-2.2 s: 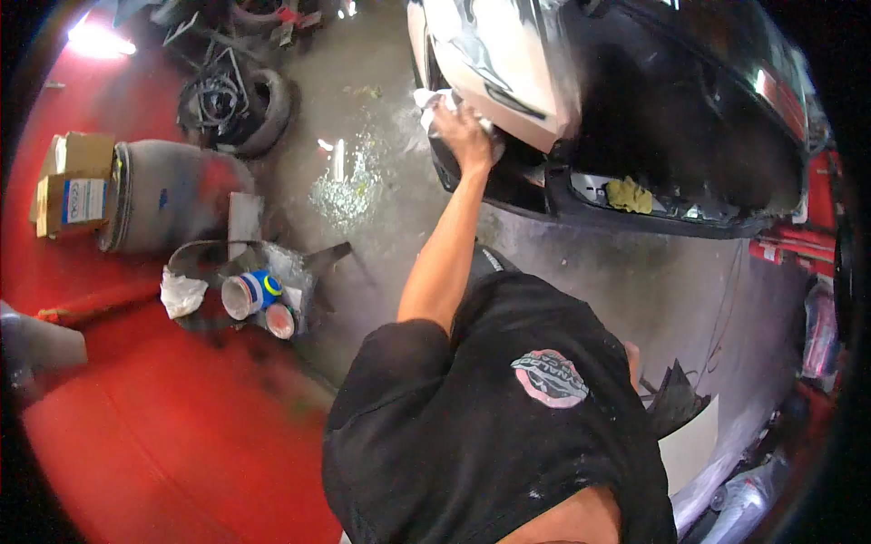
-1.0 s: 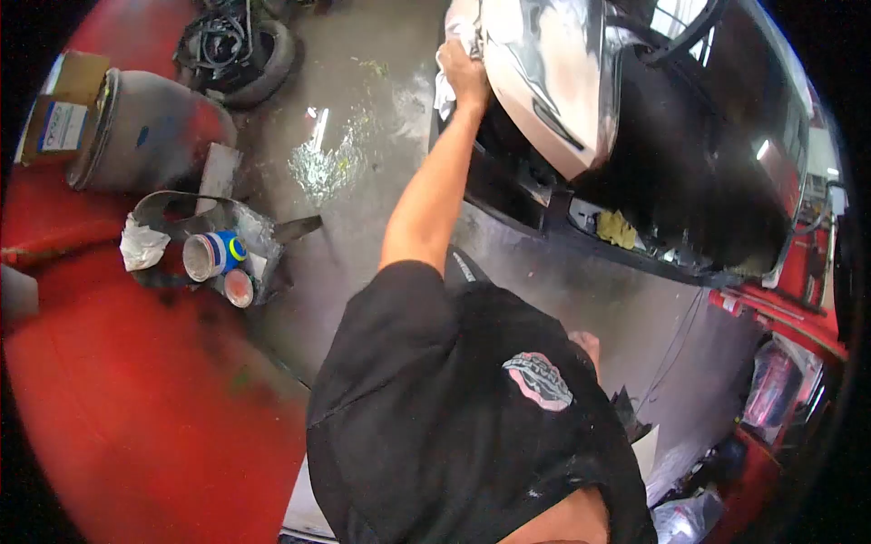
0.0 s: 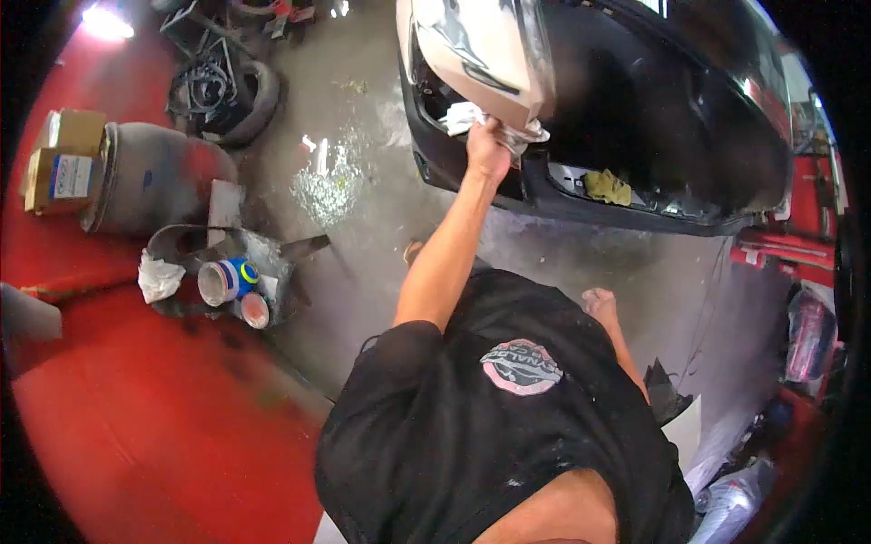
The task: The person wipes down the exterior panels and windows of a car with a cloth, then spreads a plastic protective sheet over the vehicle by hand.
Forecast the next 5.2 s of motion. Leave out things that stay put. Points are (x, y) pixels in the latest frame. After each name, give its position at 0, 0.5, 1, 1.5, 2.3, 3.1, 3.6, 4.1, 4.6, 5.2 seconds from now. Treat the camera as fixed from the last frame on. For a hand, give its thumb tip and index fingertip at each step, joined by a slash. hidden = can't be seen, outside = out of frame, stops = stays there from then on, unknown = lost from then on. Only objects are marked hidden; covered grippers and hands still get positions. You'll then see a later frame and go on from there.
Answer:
white cloth: (490, 125) (534, 142) (521, 147) (557, 97) (538, 89) outside (689, 25) (656, 125) (416, 183) (164, 32)
left hand: (499, 111)/(500, 94) (558, 149)/(549, 127) (548, 166)/(545, 156) (553, 98)/(548, 74) (560, 51)/(545, 21) (655, 5)/outside (672, 43)/(689, 36) (659, 81)/(662, 82) (407, 162)/(417, 164) (138, 98)/(135, 67)
right hand: (587, 293)/(587, 300) (581, 306)/(582, 310) (578, 323)/(581, 331) (565, 312)/(567, 320) (550, 331)/(548, 335) (537, 346)/(532, 347) (557, 330)/(551, 337) (555, 318)/(554, 326) (496, 268)/(495, 275) (353, 127)/(357, 136)

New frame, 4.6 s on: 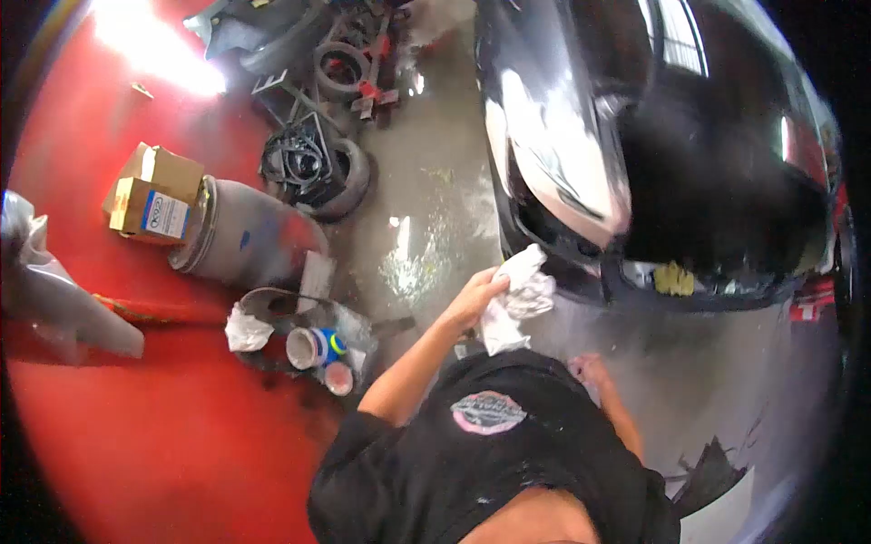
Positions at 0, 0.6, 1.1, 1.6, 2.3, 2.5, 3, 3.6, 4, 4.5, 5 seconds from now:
white cloth: (517, 296) (320, 152) (374, 23) outside outside outside outside (482, 54) (480, 51) (487, 70) (478, 79)
left hand: (512, 279)/(518, 279) (301, 212)/(299, 184) (354, 26)/(357, 15) (436, 4)/outside outside (488, 1)/outside outside (486, 50)/(492, 54) (485, 50)/(486, 48) (488, 63)/(492, 68) (479, 76)/(483, 83)
right hand: (573, 362)/(572, 368) (457, 233)/(459, 241) (438, 107)/(433, 115) (507, 2)/(501, 5) outside outside outside outside outside outside outside/(646, 6)

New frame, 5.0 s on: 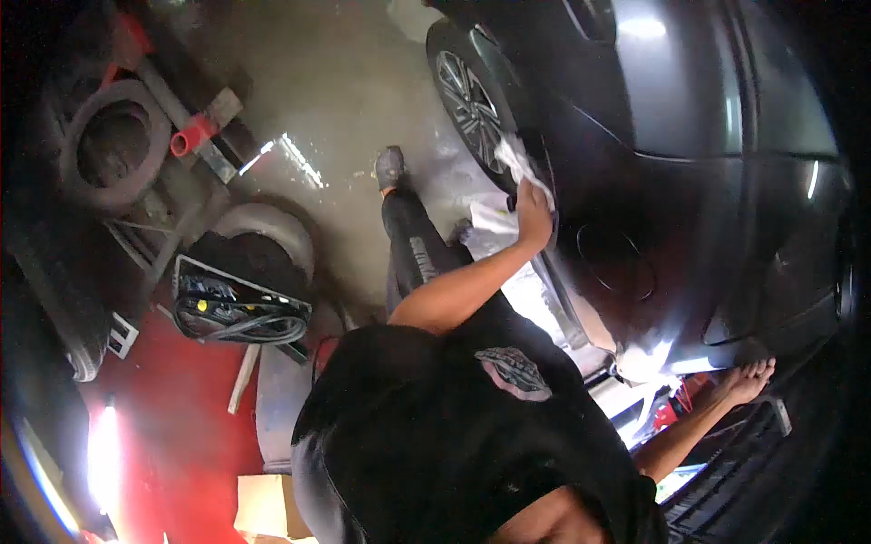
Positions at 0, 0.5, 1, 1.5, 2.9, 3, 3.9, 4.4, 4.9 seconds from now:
white cloth: (520, 166) (464, 211) (816, 310) hidden hidden hidden hidden hidden (819, 313)
left hand: (537, 186)/(533, 177) (460, 203)/(460, 196) (813, 322)/(833, 279) unknown
right hand: (768, 373)/(767, 359) (769, 365)/(773, 353) (771, 375)/(774, 364) (766, 371)/(770, 360) (767, 376)/(769, 365) (768, 378)/(770, 366) (770, 385)/(772, 374) (769, 384)/(771, 375) (744, 405)/(747, 397)

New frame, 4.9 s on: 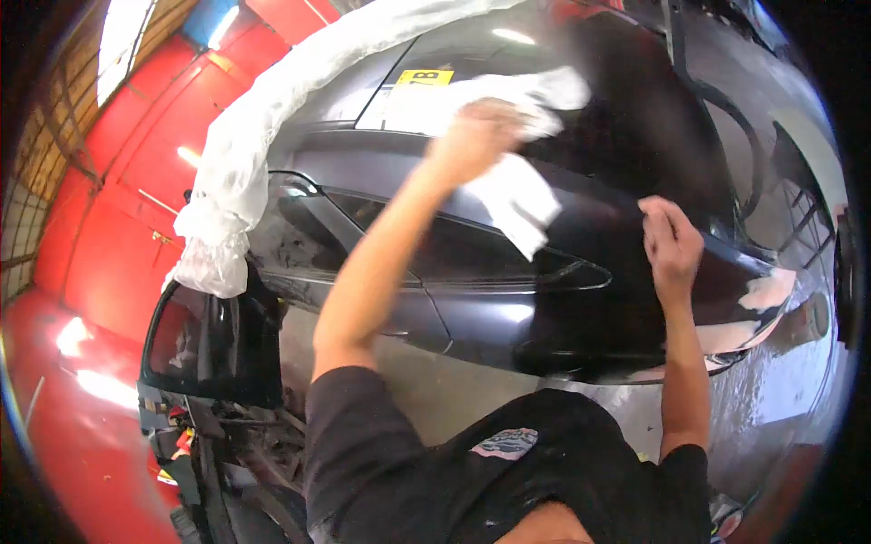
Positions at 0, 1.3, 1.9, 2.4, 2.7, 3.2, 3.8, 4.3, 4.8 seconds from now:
white cloth: (504, 143) (355, 128) (421, 90) (594, 138) (466, 65) (613, 136) (307, 112) (327, 200) (398, 291)
handful of small metal bolts: hidden hidden hidden hidden (658, 301) (564, 299) (489, 309) (428, 303) (426, 299)
left hand: (510, 137)/(522, 120) (362, 91)/(363, 78) (429, 75)/(433, 53) (605, 144)/(614, 130) (476, 46)/(477, 30) (627, 156)/(631, 129) (286, 121)/(290, 117) (299, 178)/(286, 166) (412, 291)/(411, 290)
right hand: (654, 209)/(642, 207) (601, 286)/(590, 287) (560, 276)/(552, 278) (614, 289)/(605, 295) (661, 304)/(650, 309) (555, 307)/(553, 311) (482, 314)/(483, 318) (421, 311)/(427, 314) (420, 306)/(424, 310)

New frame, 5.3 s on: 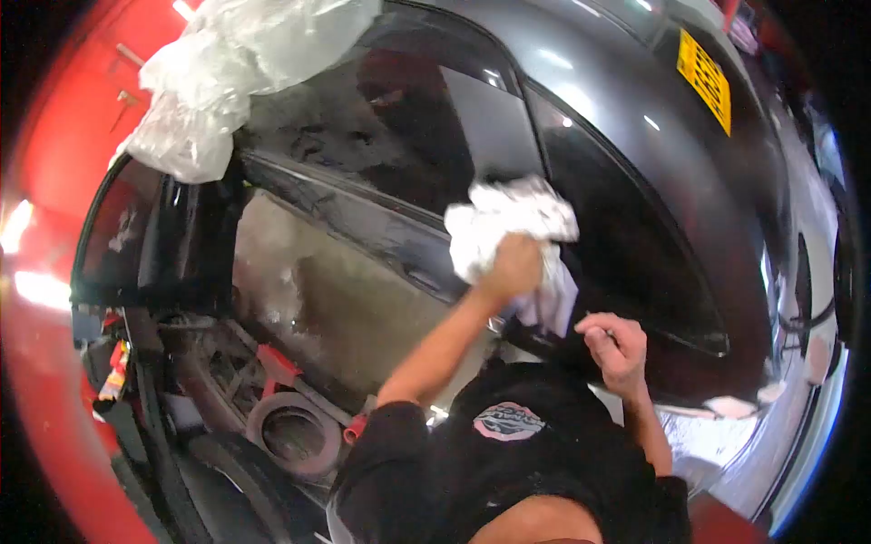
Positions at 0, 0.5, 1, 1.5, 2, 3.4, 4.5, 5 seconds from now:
white cloth: (512, 231) (483, 227) (453, 265) (578, 304) (674, 338) (605, 256) (719, 325) (746, 353)
handful of small metal bolts: (596, 325) (582, 344) (585, 380) (651, 441) (662, 468) hidden (663, 474) (656, 476)
left hand: (529, 242)/(532, 222) (519, 249)/(516, 218) (465, 268)/(469, 248) (594, 323)/(611, 312) (693, 351)/(716, 340) (613, 240)/(631, 218) (711, 339)/(739, 339) (737, 396)/(763, 375)
right hand: (591, 329)/(582, 332) (573, 341)/(565, 344) (576, 377)/(569, 379) (644, 437)/(634, 435) (659, 465)/(649, 463) (663, 457)/(655, 457) (664, 468)/(656, 464) (658, 470)/(651, 466)

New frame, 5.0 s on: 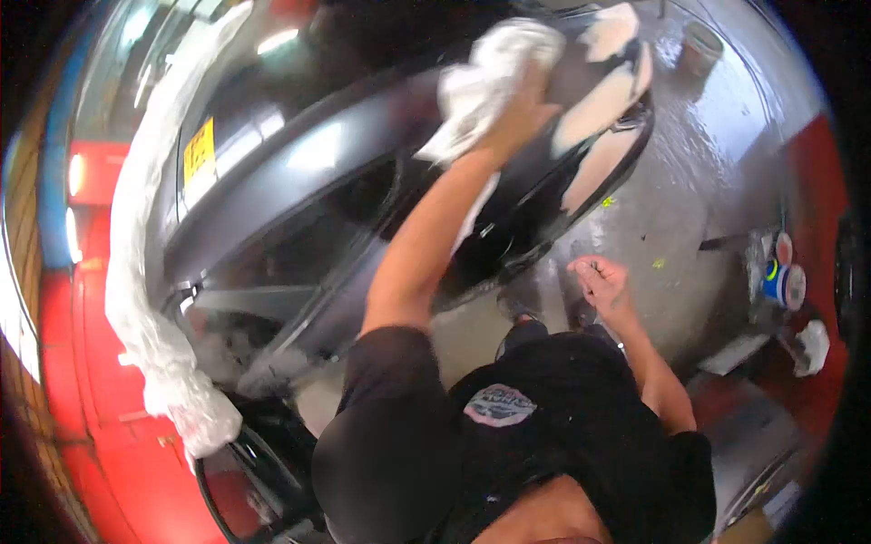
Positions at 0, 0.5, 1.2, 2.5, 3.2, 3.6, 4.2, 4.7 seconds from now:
white cloth: (487, 92) (380, 261) (402, 323) (601, 264) (630, 297) (642, 334) (634, 333) (651, 361)
handful of small metal bolts: (593, 269) (582, 267) (565, 264) (663, 298) (690, 362) (672, 409) (619, 438) (608, 447)
left hand: (556, 108)/(537, 60) (417, 242)/(396, 218) (365, 327)/(359, 336) (588, 265)/(598, 250) (624, 294)/(631, 298) (636, 328)/(633, 330) (647, 336)/(638, 326) (662, 364)/(664, 362)
right hand: (582, 265)/(573, 272) (559, 257)/(555, 263) (551, 265)/(547, 275) (675, 285)/(657, 280) (701, 364)/(698, 346) (678, 409)/(678, 404) (626, 439)/(629, 435) (614, 450)/(615, 446)

